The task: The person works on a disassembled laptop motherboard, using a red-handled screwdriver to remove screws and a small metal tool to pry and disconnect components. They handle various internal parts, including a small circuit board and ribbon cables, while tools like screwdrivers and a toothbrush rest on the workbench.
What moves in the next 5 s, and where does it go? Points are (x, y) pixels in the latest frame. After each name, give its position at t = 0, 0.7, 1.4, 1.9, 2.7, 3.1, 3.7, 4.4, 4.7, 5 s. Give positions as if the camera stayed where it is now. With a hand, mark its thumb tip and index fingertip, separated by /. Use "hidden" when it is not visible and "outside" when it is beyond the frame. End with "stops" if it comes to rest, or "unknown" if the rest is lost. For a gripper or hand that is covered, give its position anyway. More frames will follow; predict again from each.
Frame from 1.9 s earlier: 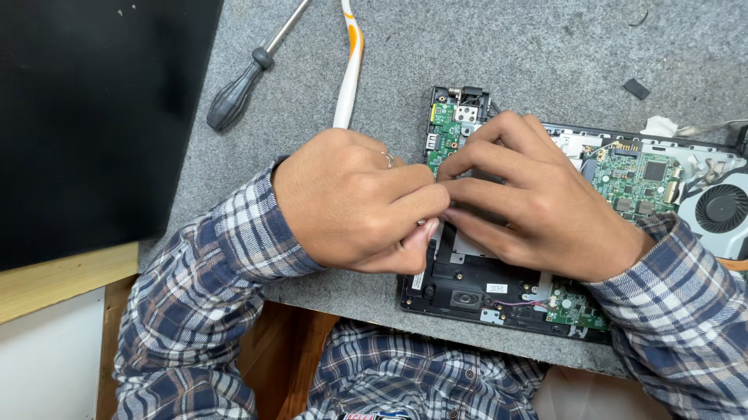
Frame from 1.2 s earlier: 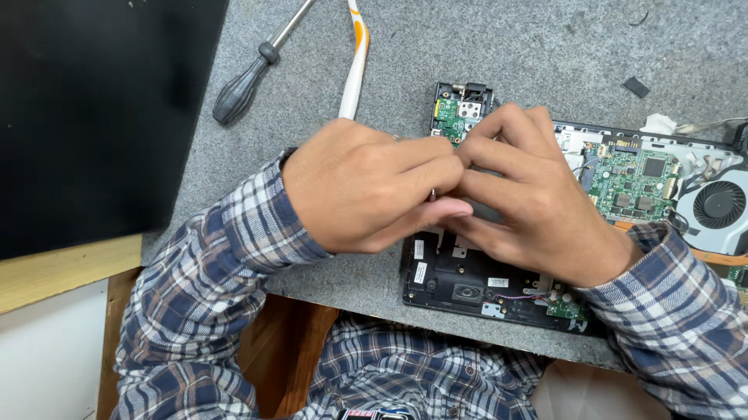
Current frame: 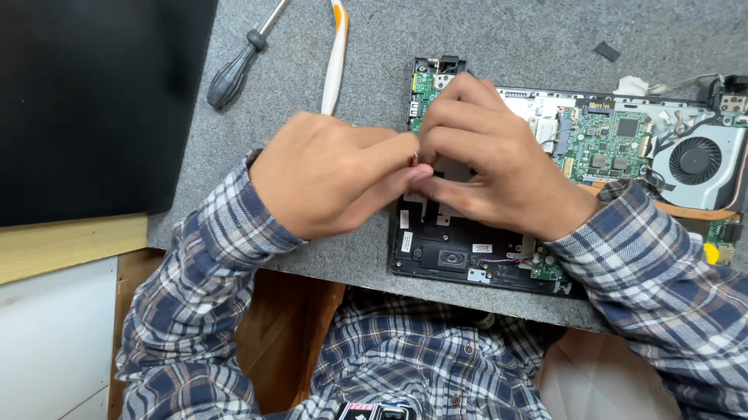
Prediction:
small red-handled screwdriver: (416, 157) (415, 185) (419, 188) (417, 180) (263, 99) (129, 11) (328, 82) (581, 104) (543, 88) (521, 104)
thin gray and black antenna wires: hidden hidden hidden hidden hidden hidden hidden hidden (523, 133) (505, 154)
left hand: (419, 170)/(393, 165) (428, 186)/(396, 180) (435, 182)/(413, 173) (434, 172)/(396, 176) (290, 81)/(262, 125) outside/(193, 73) (345, 81)/(354, 71) (615, 108)/(635, 90) (569, 77)/(523, 141) (551, 102)/(527, 136)
right hand: (403, 175)/(436, 169) (401, 179)/(430, 174) (413, 185)/(422, 170) (409, 173)/(436, 174) (410, 172)/(410, 159) (442, 158)/(444, 143) (552, 139)/(563, 124) (556, 144)/(586, 131) (555, 147)/(582, 147) (542, 160)/(575, 157)

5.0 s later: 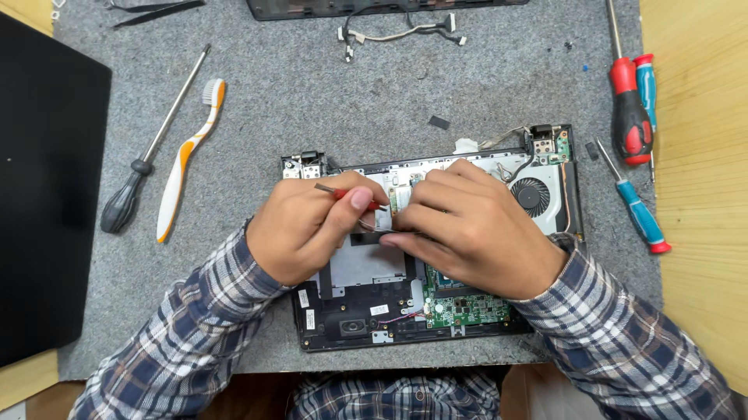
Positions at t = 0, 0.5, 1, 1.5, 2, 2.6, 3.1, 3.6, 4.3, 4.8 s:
small red-handled screwdriver: (351, 197) (325, 190) (326, 185) (325, 169) (331, 173) (338, 175) (340, 175) (330, 179) (328, 178) (324, 180)
cable with white tape on its end: (477, 146) (477, 146) (477, 146) (478, 145) (477, 147) (474, 146) (474, 150) (465, 150) (473, 116) (485, 100)
thin gray and black antenna wires: (372, 228) (348, 240) (356, 229) (356, 229) (356, 229) (356, 229) (356, 229) (356, 229) (356, 229) (356, 209)
left hand: (363, 197)/(373, 216) (342, 185)/(316, 211) (343, 181)/(315, 205) (341, 165)/(313, 204) (346, 167)/(318, 202) (355, 168)/(333, 196) (358, 167)/(348, 191) (348, 168)/(353, 192) (348, 168)/(352, 189) (336, 171)/(358, 183)
right hand: (383, 238)/(410, 229) (383, 251)/(365, 235) (537, 135)/(541, 129) (524, 141)/(544, 135) (505, 136)/(521, 135) (481, 139)/(489, 140) (475, 152)/(484, 148) (478, 146)/(481, 148) (481, 121)/(484, 114) (484, 120)/(491, 111)

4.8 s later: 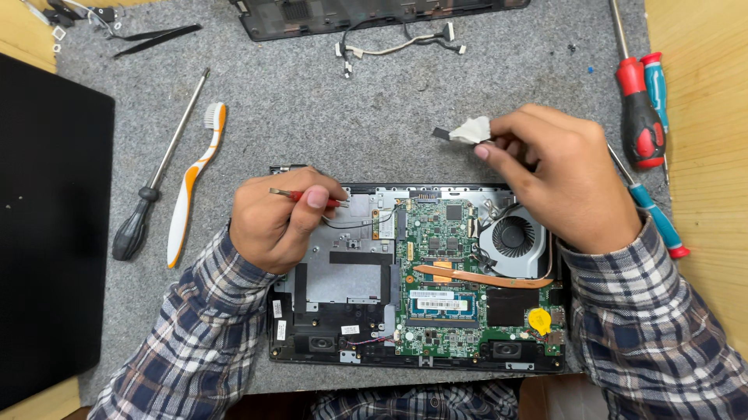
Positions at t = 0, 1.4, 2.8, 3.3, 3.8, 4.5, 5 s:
small red-handled screwdriver: (306, 197) (315, 197) (311, 197) (309, 198) (304, 194) (329, 239) (341, 242)
cable with white tape on its end: (480, 133) (468, 149) stops
thin gray and black antenna wires: (339, 226) (352, 225) (355, 223) (355, 219) (357, 217) (330, 198) (330, 198)
tiny screw: hidden hidden (586, 93) (573, 100) (568, 104) (411, 242) (412, 245)
left hand: (316, 191)/(342, 202) (324, 193)/(347, 204) (323, 191)/(345, 202) (322, 189)/(346, 200) (311, 189)/(343, 185) (352, 249)/(360, 243) (370, 249)/(375, 244)
right hand: (479, 152)/(487, 144) (608, 96)/(586, 79) (614, 101)/(594, 91) (600, 102)/(579, 94) (574, 97)/(586, 103) (417, 246)/(417, 247) (413, 247)/(413, 251)

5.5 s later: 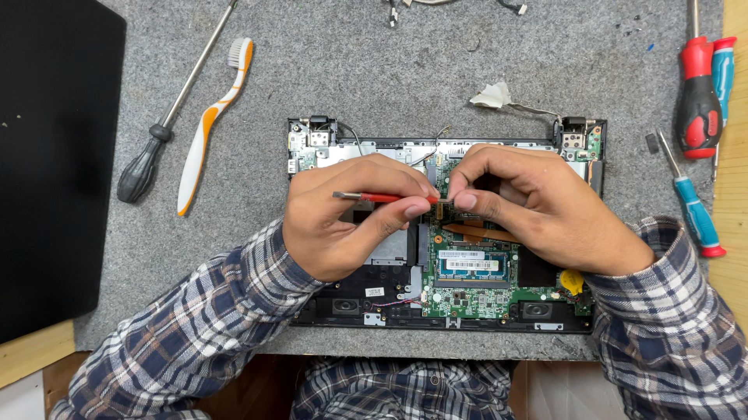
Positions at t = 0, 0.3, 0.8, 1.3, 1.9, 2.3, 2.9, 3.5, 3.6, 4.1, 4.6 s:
small red-handled screwdriver: (386, 198) (391, 207) (387, 203) (385, 200) (379, 196) (276, 143) (246, 129) (263, 136) (271, 143) (269, 158) (274, 165)
tiny screw: (450, 201) (451, 200) (449, 192) (446, 191) (437, 195) (335, 176) hidden hidden hidden hidden hidden
left hand: (421, 205)/(423, 197) (422, 215)/(428, 206) (422, 210)/(429, 204) (418, 206)/(428, 199) (414, 204)/(421, 198) (293, 142)/(307, 151) (274, 138)/(261, 150) (289, 143)/(273, 151) (295, 150)/(280, 153) (288, 161)/(285, 159) (293, 168)/(295, 161)
right hand: (457, 199)/(455, 204) (460, 195)/(454, 201) (459, 189)/(456, 192) (454, 194)/(448, 193) (467, 181)/(442, 183) (438, 185)/(433, 176) (353, 201)/(326, 160) (365, 209)/(341, 169) (366, 212)/(340, 169) (365, 208)/(338, 168) (368, 208)/(332, 188)

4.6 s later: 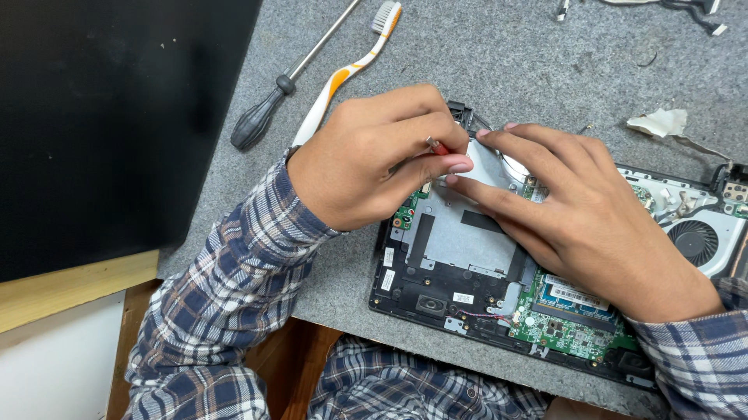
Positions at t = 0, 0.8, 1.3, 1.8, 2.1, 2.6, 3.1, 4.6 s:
small red-handled screwdriver: (441, 149) (466, 157) (467, 164) (468, 179) (474, 194) (479, 198) (477, 197) (434, 124)
left hand: (465, 157)/(462, 150) (495, 168)/(499, 177) (498, 173)/(499, 181) (502, 192)/(504, 192) (504, 210)/(507, 201) (508, 214)/(505, 199) (505, 211)/(507, 199) (461, 135)/(430, 139)
right hand: (492, 212)/(462, 182) (497, 219)/(520, 188) (510, 209)/(528, 204) (506, 210)/(524, 203) (500, 219)/(511, 209) (502, 205)/(514, 198) (497, 210)/(509, 197) (489, 212)/(491, 194)

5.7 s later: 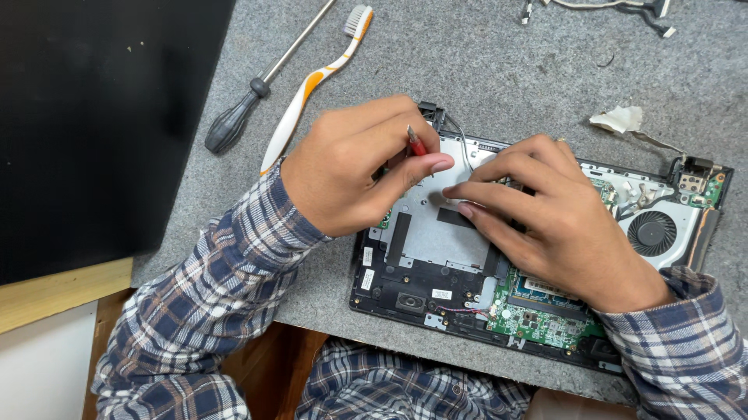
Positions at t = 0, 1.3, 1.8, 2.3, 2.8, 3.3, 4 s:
small red-handled screwdriver: (418, 147) (407, 142) (379, 109) (380, 111) (396, 131) stops
left hand: (446, 159)/(424, 160) (434, 146)/(423, 146) (402, 118)/(402, 124) (403, 119)/(400, 125) (416, 139)/(405, 143) (408, 140)/(400, 144) (409, 142)/(400, 147)
right hand: (461, 213)/(455, 191) (464, 202)/(460, 187) (467, 202)/(460, 187) (466, 202)/(460, 187) (464, 201)/(462, 188) (470, 186)/(468, 172) (406, 163)/(417, 155)

